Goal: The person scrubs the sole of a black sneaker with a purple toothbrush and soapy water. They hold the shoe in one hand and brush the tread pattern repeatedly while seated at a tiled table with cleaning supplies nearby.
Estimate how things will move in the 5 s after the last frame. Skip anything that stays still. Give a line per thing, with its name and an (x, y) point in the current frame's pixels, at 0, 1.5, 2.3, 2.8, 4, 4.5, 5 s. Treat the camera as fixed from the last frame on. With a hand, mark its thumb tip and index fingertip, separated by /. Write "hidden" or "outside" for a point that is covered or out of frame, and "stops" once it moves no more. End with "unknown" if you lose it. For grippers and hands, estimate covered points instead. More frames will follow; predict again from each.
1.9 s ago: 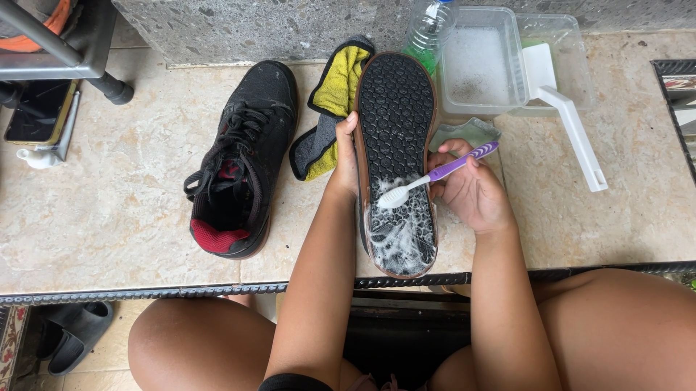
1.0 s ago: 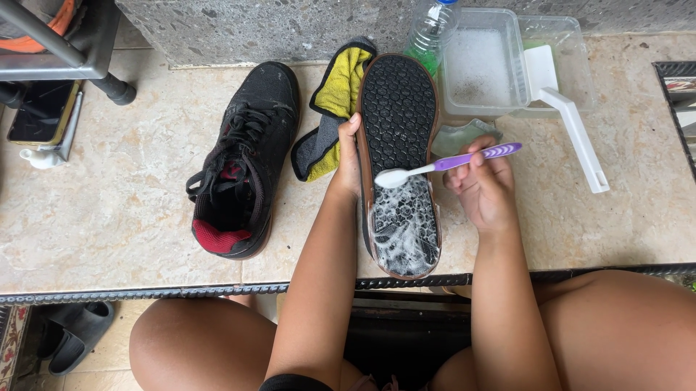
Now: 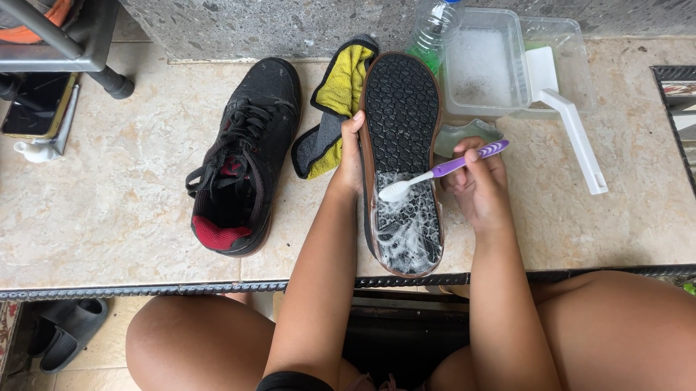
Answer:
purple and white toothbrush: (444, 169) (461, 169) (457, 179) (448, 184) (454, 170) (446, 170) (447, 171)
right hand: (472, 150)/(461, 150) (494, 155)/(484, 156) (491, 152)/(479, 166) (476, 156)/(467, 170) (488, 151)/(480, 161) (472, 147)/(469, 133) (471, 153)/(492, 115)

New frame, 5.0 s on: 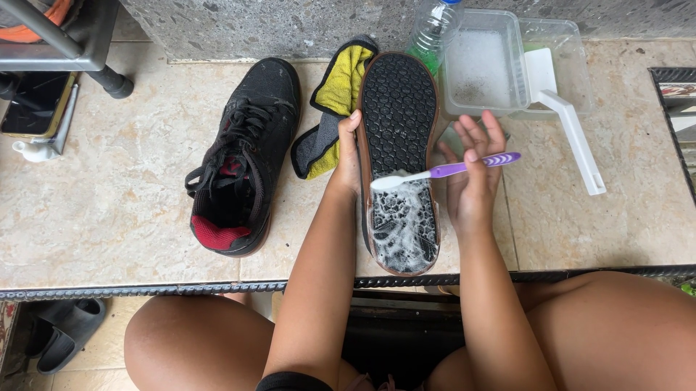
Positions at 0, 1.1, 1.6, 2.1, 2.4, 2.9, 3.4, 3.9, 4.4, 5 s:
purple and white toothbrush: (445, 171) (457, 173) (458, 173) (475, 177) (442, 179) (446, 175) (452, 172) (468, 171) (473, 164) (457, 175)
right hand: (468, 153)/(489, 115) (481, 152)/(485, 139) (481, 154)/(479, 142) (499, 156)/(496, 141) (466, 156)/(459, 143) (471, 152)/(465, 140) (476, 152)/(470, 144) (493, 148)/(487, 143) (504, 144)/(495, 147) (490, 153)/(476, 165)

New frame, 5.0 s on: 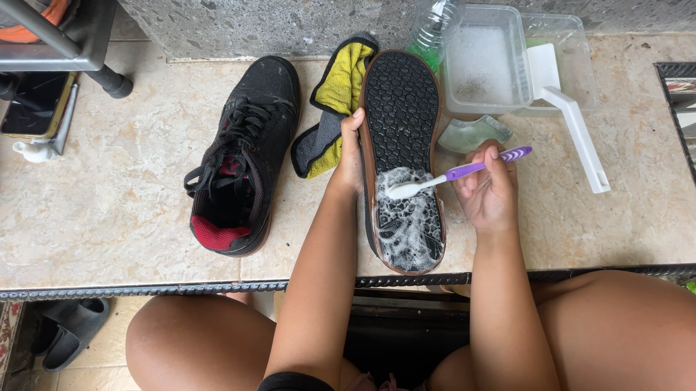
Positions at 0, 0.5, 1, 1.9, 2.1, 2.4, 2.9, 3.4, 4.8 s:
purple and white toothbrush: (459, 172) (454, 177) (463, 184) (476, 176) (480, 177) (485, 181) (486, 168) (501, 177) (496, 164)
right hand: (493, 149)/(479, 161) (482, 154)/(469, 167) (487, 152)/(476, 171) (508, 144)/(489, 166) (510, 142)/(494, 167) (514, 144)/(501, 168) (516, 137)/(499, 158) (540, 159)/(521, 160) (529, 138)/(511, 153)

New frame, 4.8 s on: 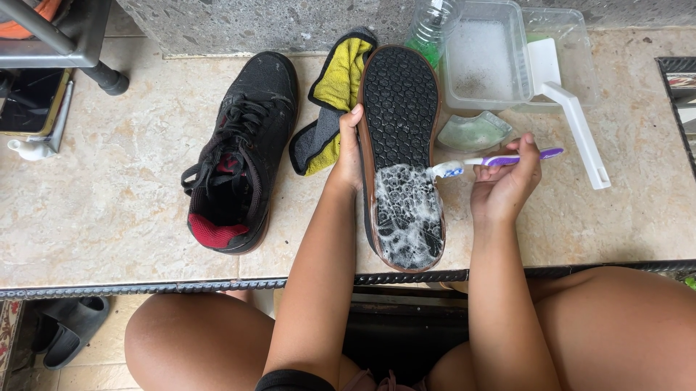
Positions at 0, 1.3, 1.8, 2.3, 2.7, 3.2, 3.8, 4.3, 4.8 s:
purple and white toothbrush: (497, 161) (460, 166) (485, 158) (464, 166) (454, 162) (462, 165) (471, 166) (479, 163) (493, 153)
right hand: (530, 135)/(512, 150) (481, 142)/(473, 152) (512, 139)/(503, 146) (497, 147)/(486, 149) (488, 143)/(479, 143) (494, 150)/(487, 144) (503, 151)/(496, 148) (509, 150)/(501, 148) (532, 142)/(514, 144)

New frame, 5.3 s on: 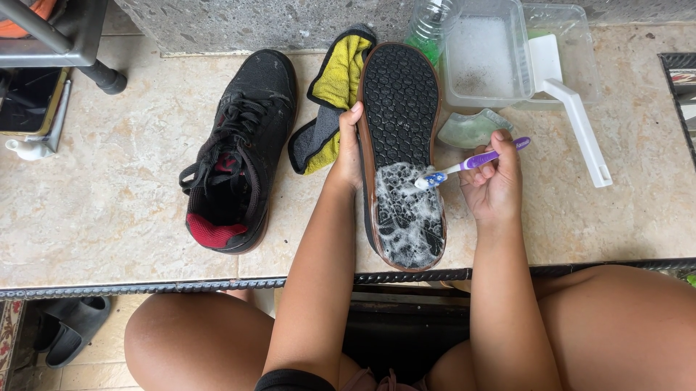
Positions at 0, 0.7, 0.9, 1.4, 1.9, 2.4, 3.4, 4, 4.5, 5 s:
purple and white toothbrush: (473, 162) (485, 163) (491, 156) (496, 136) (487, 156) (496, 160) (497, 160) (495, 158) (490, 164) (492, 170)
right hand: (497, 135)/(496, 152) (506, 139)/(506, 159) (516, 136)/(511, 158) (536, 138)/(519, 138) (525, 135)/(510, 141) (543, 140)/(523, 146) (519, 133)/(517, 142) (514, 134)/(516, 142) (509, 137)/(507, 147) (525, 136)/(502, 161)

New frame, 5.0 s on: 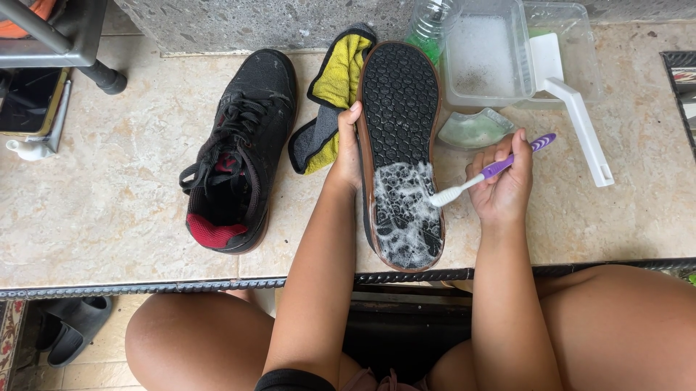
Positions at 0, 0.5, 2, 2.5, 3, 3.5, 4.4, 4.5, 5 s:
purple and white toothbrush: (493, 169) (492, 175) (488, 173) (478, 168) (471, 162) (475, 165) (484, 167) (489, 169) (478, 164)
right hand: (526, 135)/(503, 160) (521, 134)/(500, 162) (509, 135)/(496, 162) (508, 133)/(488, 161) (511, 138)/(481, 156) (517, 139)/(485, 162) (517, 134)/(492, 163) (522, 134)/(499, 163) (503, 131)/(485, 157)

